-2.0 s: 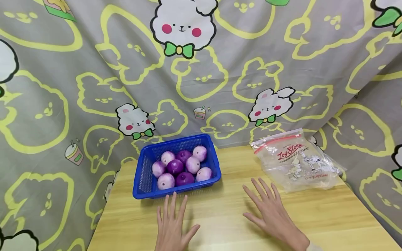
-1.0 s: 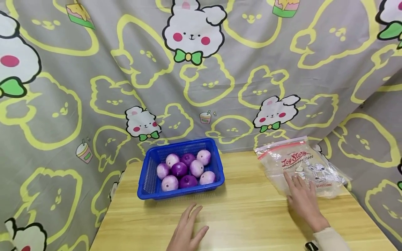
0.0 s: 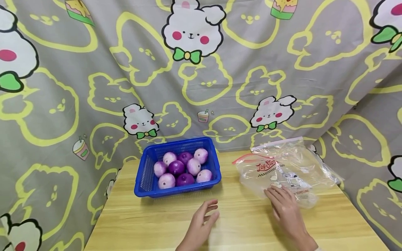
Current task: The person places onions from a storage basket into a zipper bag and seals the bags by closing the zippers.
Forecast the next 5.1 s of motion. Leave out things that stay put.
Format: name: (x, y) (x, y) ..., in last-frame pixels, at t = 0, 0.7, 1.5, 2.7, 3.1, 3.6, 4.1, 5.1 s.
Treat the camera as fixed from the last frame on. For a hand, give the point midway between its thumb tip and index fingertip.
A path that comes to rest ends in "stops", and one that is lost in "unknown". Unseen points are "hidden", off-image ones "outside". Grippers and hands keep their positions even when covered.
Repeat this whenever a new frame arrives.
clear printed bag with red zipper: (274, 178) (256, 196) (250, 194) (261, 203) (264, 202) (246, 195) (243, 192) (228, 197)
left hand: (218, 207) (223, 191) (219, 194) (235, 221) (225, 224) (224, 211) (230, 219) (209, 211)
right hand: (271, 197) (257, 220) (267, 225) (229, 203) (233, 208) (234, 227) (246, 206) (247, 192)

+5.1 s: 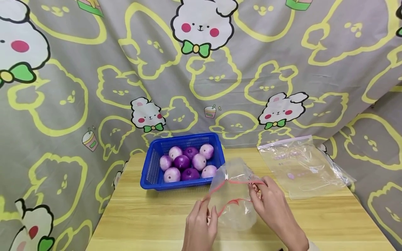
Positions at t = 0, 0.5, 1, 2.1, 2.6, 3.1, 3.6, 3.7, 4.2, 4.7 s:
clear printed bag with red zipper: (234, 194) (235, 193) (242, 194) (247, 194) (251, 194) (252, 194) (251, 196) (250, 196) (248, 197) (245, 194)
left hand: (213, 206) (215, 197) (219, 196) (227, 193) (213, 173) (209, 168) stops
right hand: (253, 190) (258, 192) (261, 185) (256, 194) (263, 202) (266, 206) (262, 207) (262, 207) (253, 204) (249, 197)

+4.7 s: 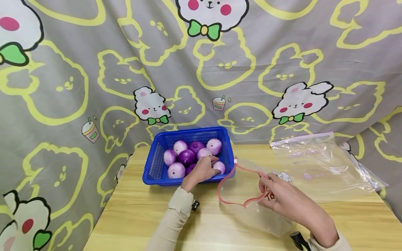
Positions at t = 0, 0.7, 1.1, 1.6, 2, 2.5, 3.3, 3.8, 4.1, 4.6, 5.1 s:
clear printed bag with red zipper: (256, 195) (252, 195) (252, 192) (254, 191) (253, 191) (255, 187) (253, 159) (248, 161) (251, 162) (256, 169) (256, 167)
purple and white onion: (218, 168) (218, 159) (214, 161) (223, 173) (230, 178) (231, 177) (238, 174) (243, 175) (248, 179) (263, 167) (263, 167)
left hand: (219, 165) (221, 158) (217, 160) (228, 172) (235, 178) (237, 177) (245, 177) (251, 178) (256, 182) (254, 187) (251, 194)
right hand: (261, 200) (263, 203) (264, 200) (264, 198) (261, 199) (258, 188) (265, 158) (259, 156) (265, 156) (270, 155) (272, 158)

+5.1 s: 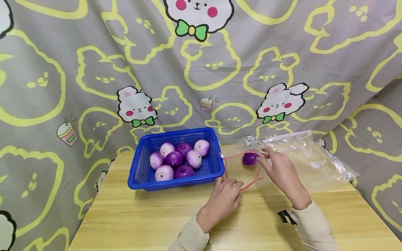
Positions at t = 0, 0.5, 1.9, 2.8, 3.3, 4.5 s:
clear printed bag with red zipper: (245, 164) (245, 166) (248, 164) (249, 165) (249, 165) (251, 170)
purple and white onion: (184, 172) (184, 172) (187, 171) (187, 168) (194, 162) (251, 187)
left hand: (242, 191) (249, 202) (186, 169) (187, 166) (195, 162) (253, 190)

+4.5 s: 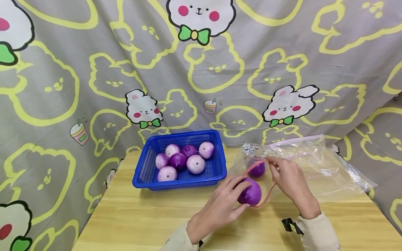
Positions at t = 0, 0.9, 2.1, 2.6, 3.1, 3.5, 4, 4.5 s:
clear printed bag with red zipper: (252, 174) (252, 173) (252, 173) (251, 174) (251, 174) (250, 173) (252, 174) (248, 167)
purple and white onion: (249, 192) (248, 178) (254, 178) stops
left hand: (252, 196) (252, 184) (226, 169) (203, 162) (177, 170) (168, 169) stops
right hand: (269, 162) (267, 162) (267, 164) (265, 165) (264, 165) (265, 163) (267, 156) (263, 144)

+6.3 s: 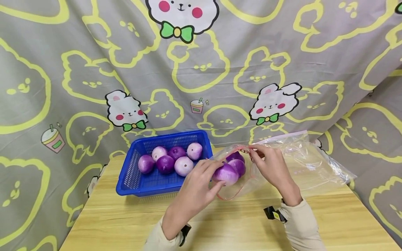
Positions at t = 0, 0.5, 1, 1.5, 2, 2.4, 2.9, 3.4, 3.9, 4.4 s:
purple and white onion: (225, 174) (228, 177) (230, 178) (233, 180) (238, 183) stops
left hand: (224, 173) (227, 177) (231, 178) (231, 178) (227, 179) (221, 175) (203, 165) (190, 162) (185, 164) (186, 166)
right hand: (250, 150) (250, 151) (255, 157) stops

